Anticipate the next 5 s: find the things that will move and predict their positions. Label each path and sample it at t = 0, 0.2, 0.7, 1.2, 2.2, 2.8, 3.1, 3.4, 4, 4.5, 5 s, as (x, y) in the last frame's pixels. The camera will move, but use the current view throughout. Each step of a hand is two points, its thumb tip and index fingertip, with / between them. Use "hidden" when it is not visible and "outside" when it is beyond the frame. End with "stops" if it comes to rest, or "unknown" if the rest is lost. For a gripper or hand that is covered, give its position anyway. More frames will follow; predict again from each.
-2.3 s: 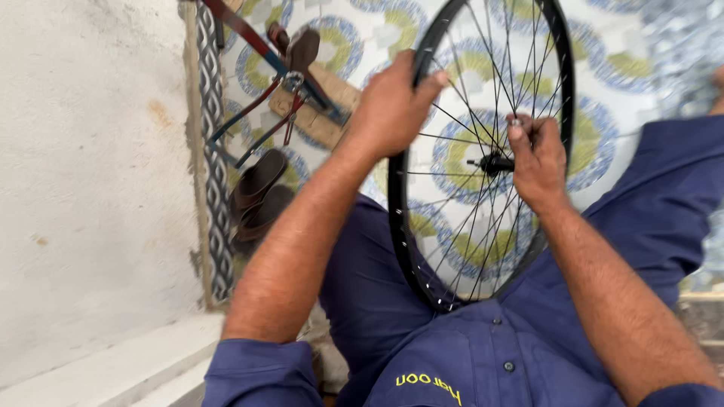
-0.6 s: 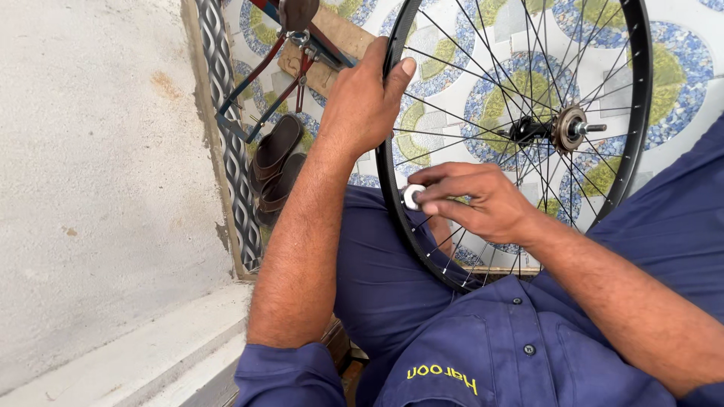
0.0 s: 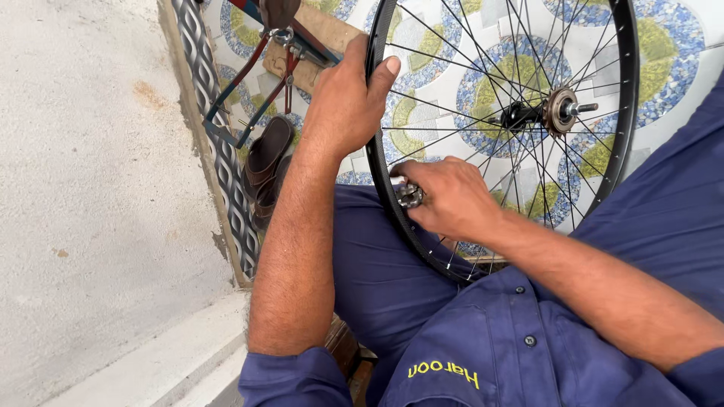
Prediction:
black spoked bicycle wheel: (520, 115) (519, 117) (523, 112) (523, 116) (528, 112) (526, 113) (525, 112) (523, 115) (501, 136) (511, 110) (514, 114)
round silver spoke wrench: (409, 194) (412, 197) (413, 192) (411, 194) (414, 197) (413, 193) (408, 195) (414, 196) (429, 263) (427, 201) (415, 221)
left hand: (395, 62)/(368, 41) (395, 63)/(369, 46) (396, 60)/(372, 40) (396, 60)/(366, 33) (399, 61)/(370, 34) (401, 61)/(371, 32) (397, 63)/(366, 35) (398, 66)/(368, 37) (402, 47)/(364, 14) (381, 45)/(363, 6) (382, 50)/(365, 9)
right hand: (417, 203)/(404, 177) (416, 215)/(425, 192) (421, 201)/(405, 172) (425, 208)/(423, 196) (418, 216)/(416, 193) (413, 206)/(413, 186) (422, 214)/(422, 194) (420, 220)/(407, 188) (432, 280)/(430, 262) (431, 222)/(428, 202) (425, 236)/(422, 221)

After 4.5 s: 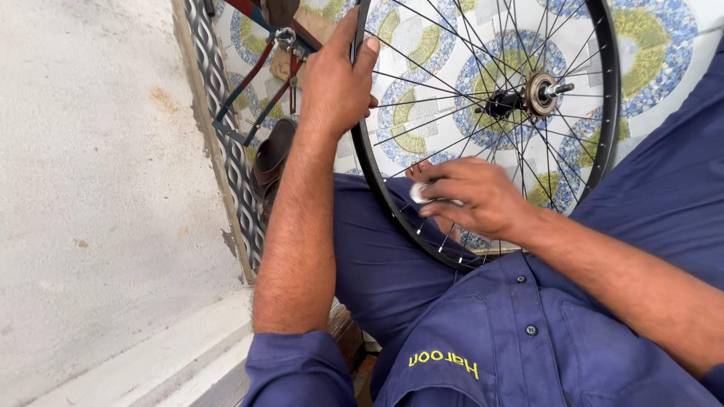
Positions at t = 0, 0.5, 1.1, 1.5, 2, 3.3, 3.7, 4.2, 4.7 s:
round silver spoke wrench: (422, 193) (411, 213) stops
left hand: (372, 43)/(355, 6) (374, 48)/(355, 9) (372, 51)/(354, 12) (371, 52)/(360, 19) (376, 50)/(366, 31) stops
right hand: (427, 214)/(423, 194) (421, 228)/(417, 214) (418, 215)/(410, 202) (421, 230)/(405, 197) (428, 232)/(421, 218) (422, 220)/(406, 192) (422, 233)/(407, 195) (420, 224)/(430, 208) (421, 232)/(403, 191)

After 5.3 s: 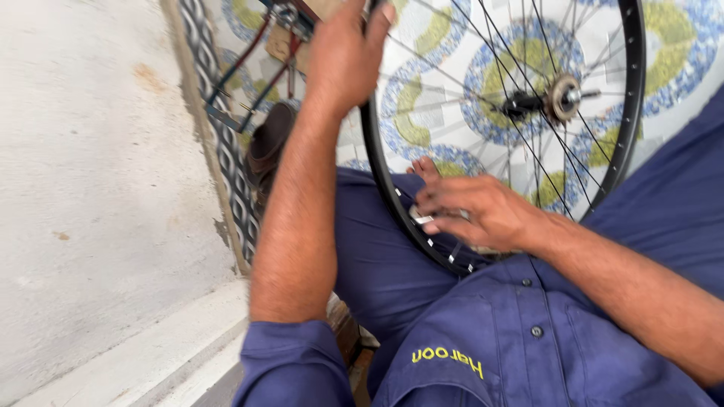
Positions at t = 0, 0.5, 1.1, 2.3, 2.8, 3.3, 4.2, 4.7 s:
black spoked bicycle wheel: (521, 104) (526, 83) (532, 79) (530, 81) (530, 80) (528, 82) (525, 83) (532, 83)
round silver spoke wrench: (422, 216) (403, 168) (414, 170) (411, 166) (416, 169) (413, 168) (415, 178) (416, 183)
left hand: (388, 13)/outside (386, 37)/outside (394, 34)/outside (392, 40)/outside (393, 40)/outside (395, 39)/outside (391, 34)/outside (394, 38)/outside
right hand: (434, 228)/(420, 210) (405, 171)/(402, 155) (412, 173)/(409, 150) (423, 180)/(419, 167) (418, 169)/(415, 151) (418, 195)/(413, 166) (441, 234)/(437, 224) (417, 196)/(415, 174)

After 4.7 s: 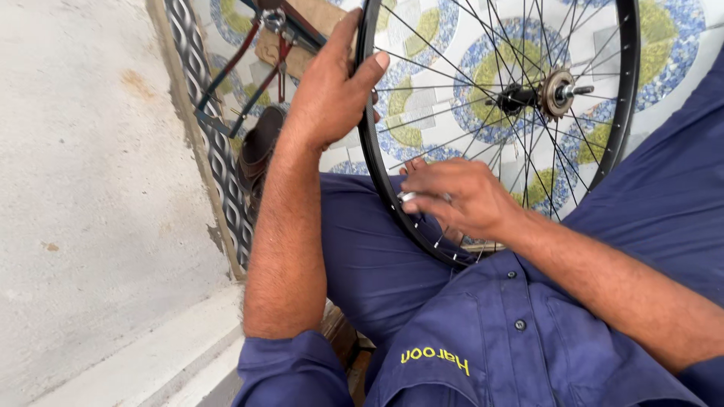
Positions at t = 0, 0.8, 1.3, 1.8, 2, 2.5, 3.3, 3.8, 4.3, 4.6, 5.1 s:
round silver spoke wrench: (407, 197) (410, 195) (409, 197) (412, 195) (412, 198) (412, 196) (409, 195) (415, 194) (428, 195) (438, 196) (410, 192)
left hand: (382, 59)/(353, 13) (380, 60)/(354, 9) (383, 60)/(361, 10) (382, 62)/(359, 11) (383, 62)/(363, 13) (385, 58)/(362, 3) (383, 58)/(362, 7) (390, 51)/outside (397, 69)/(376, 4) (387, 74)/(369, 13) (386, 75)/(369, 14)
right hand: (408, 209)/(406, 188) (419, 210)/(405, 177) (418, 210)/(417, 194) (417, 213)/(403, 174) (418, 210)/(420, 187) (416, 222)/(401, 181) (417, 209)/(414, 195) (421, 205)/(411, 177) (440, 240)/(443, 232) (448, 214)/(443, 193) (422, 201)/(421, 183)

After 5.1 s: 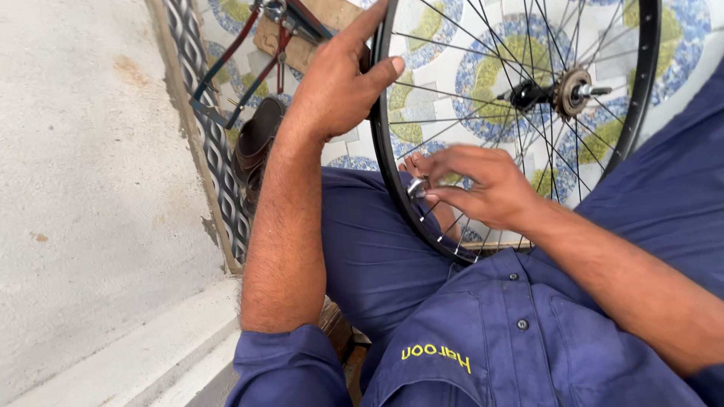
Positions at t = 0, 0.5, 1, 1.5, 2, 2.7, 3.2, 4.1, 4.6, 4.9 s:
round silver spoke wrench: (417, 188) (418, 187) (418, 190) (418, 186) (418, 188) (420, 188) (415, 188) (437, 209) (407, 185) (411, 179)
left hand: (396, 67)/(380, 3) (398, 64)/outside (402, 66)/(388, 1) (399, 64)/(382, 4) (400, 68)/(388, 5) (405, 63)/outside (405, 66)/(393, 3) (401, 47)/outside (398, 55)/outside (394, 56)/outside
right hand: (429, 197)/(429, 179) (426, 196)/(416, 175) (428, 204)/(424, 186) (425, 213)/(408, 169) (428, 205)/(424, 189) (427, 191)/(419, 176) (427, 203)/(427, 187) (442, 223)/(435, 206) (415, 188)/(409, 179) (417, 196)/(405, 161)

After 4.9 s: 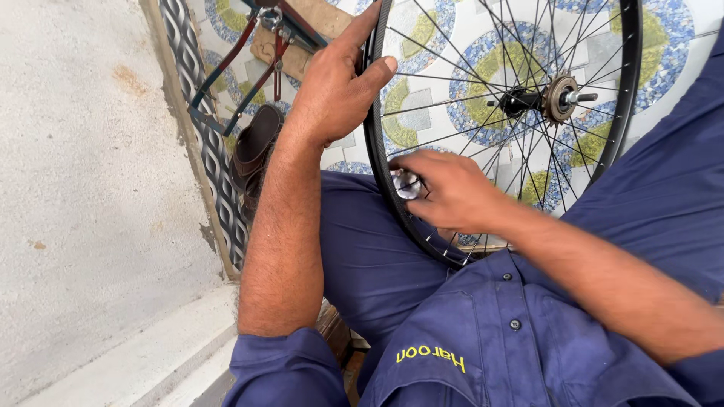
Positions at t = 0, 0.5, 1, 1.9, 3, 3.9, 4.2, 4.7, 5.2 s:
black spoked bicycle wheel: (519, 102) (512, 108) (520, 99) (520, 102) (520, 102) (521, 117) (522, 98) (519, 98) (516, 101)
round silver spoke wrench: (407, 184) (405, 189) (414, 185) (407, 187) (409, 186) (411, 207) (430, 215) (395, 172) (404, 179)
left hand: (389, 65)/(374, 5) (393, 63)/(378, 5) (392, 62)/(378, 3) (390, 67)/(376, 4) (397, 64)/(383, 1) (397, 24)/outside (400, 49)/outside (391, 59)/(370, 7) (390, 62)/(372, 7)
right hand: (413, 201)/(401, 166) (412, 201)/(413, 187) (416, 200)/(406, 168) (406, 202)/(411, 172) (416, 205)/(402, 178) (415, 212)/(411, 197) (430, 228)/(427, 213) (402, 179)/(399, 170) (410, 194)/(418, 172)

